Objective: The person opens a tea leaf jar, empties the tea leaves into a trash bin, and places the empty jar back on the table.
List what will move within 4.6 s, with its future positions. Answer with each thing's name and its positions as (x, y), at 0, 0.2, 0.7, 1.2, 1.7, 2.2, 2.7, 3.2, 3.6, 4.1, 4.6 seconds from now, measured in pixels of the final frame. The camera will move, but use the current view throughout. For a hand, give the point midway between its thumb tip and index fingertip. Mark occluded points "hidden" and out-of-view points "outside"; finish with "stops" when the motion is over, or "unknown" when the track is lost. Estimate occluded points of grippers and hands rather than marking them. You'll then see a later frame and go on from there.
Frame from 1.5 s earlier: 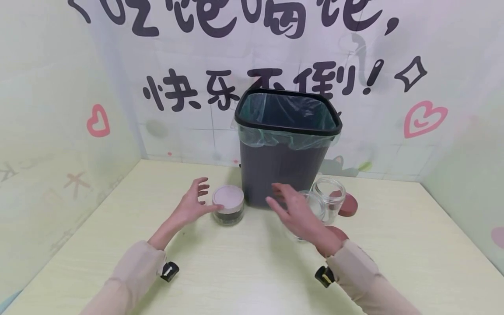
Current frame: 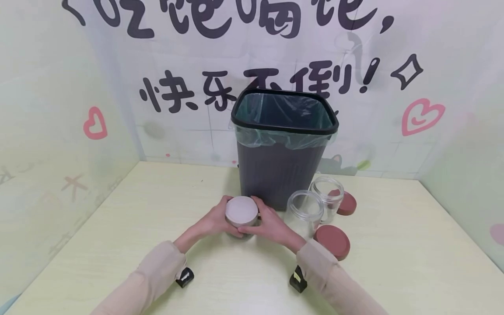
small clear glass tea jar: (242, 222) (246, 226) (257, 236) (261, 240) stops
pale pink round jar lid: (242, 211) (246, 215) (257, 226) (261, 229) (263, 229) (263, 229) (264, 229) (263, 230) stops
left hand: (232, 216) (237, 220) (249, 232) (255, 236) (256, 237) (256, 235) (256, 236) (256, 236) (256, 237) stops
right hand: (240, 211) (242, 215) (250, 224) (251, 229) (253, 229) (252, 229) (252, 230) (254, 228) (252, 231) stops

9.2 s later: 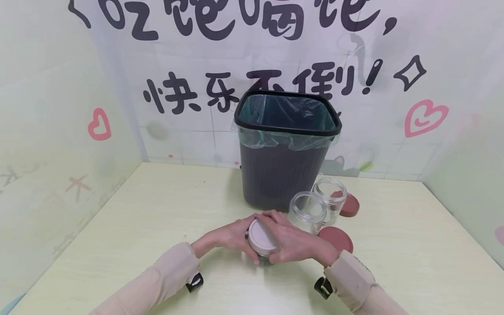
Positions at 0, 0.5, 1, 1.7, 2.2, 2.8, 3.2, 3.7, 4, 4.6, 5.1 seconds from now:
small clear glass tea jar: (265, 246) (265, 246) (265, 246) (266, 244) (266, 243) (266, 243) (267, 243) (266, 243) (267, 243) (266, 244) (261, 236)
pale pink round jar lid: (263, 235) (263, 234) (264, 233) (280, 218) (343, 205) (358, 226) (354, 227) stops
right hand: (254, 235) (251, 238) (254, 233) (269, 215) (332, 202) (348, 226) (346, 226) (348, 225) (346, 225) (342, 219) (349, 210)

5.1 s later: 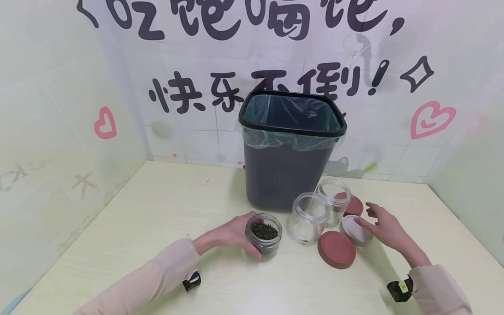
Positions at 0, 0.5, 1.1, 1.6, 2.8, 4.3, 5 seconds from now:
small clear glass tea jar: (264, 236) (243, 208) (219, 158) (213, 120) (255, 83) (272, 87) (270, 85)
left hand: (256, 238) (237, 208) (212, 158) (205, 121) (246, 87) (262, 85) (261, 79)
right hand: (353, 211) (355, 187) (341, 138) (328, 112) (324, 126) stops

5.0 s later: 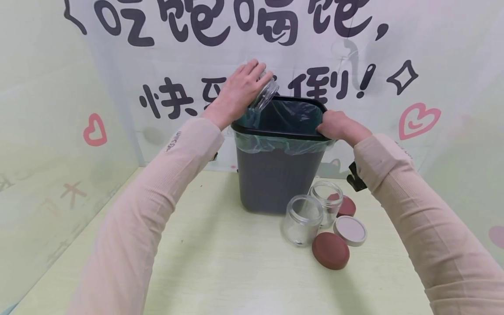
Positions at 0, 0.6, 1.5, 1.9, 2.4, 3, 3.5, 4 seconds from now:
small clear glass tea jar: (261, 89) (259, 87) (265, 84) (267, 81) (270, 85) (272, 95) (269, 94) (269, 88)
left hand: (251, 84) (252, 80) (262, 78) (266, 78) (269, 90) (269, 100) (267, 99) (267, 92)

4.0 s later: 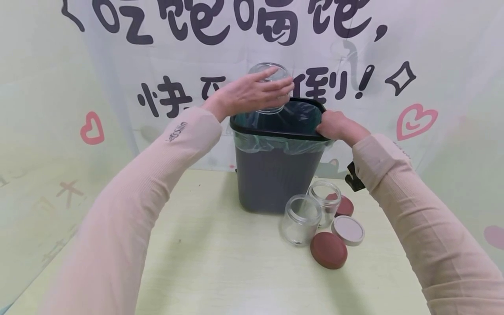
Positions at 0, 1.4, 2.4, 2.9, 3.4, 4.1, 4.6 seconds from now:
small clear glass tea jar: (269, 88) (230, 76) (208, 156) (231, 193) (250, 214) (261, 221) (266, 222)
left hand: (267, 91) (223, 78) (200, 155) (224, 193) (243, 213) (253, 221) (257, 221)

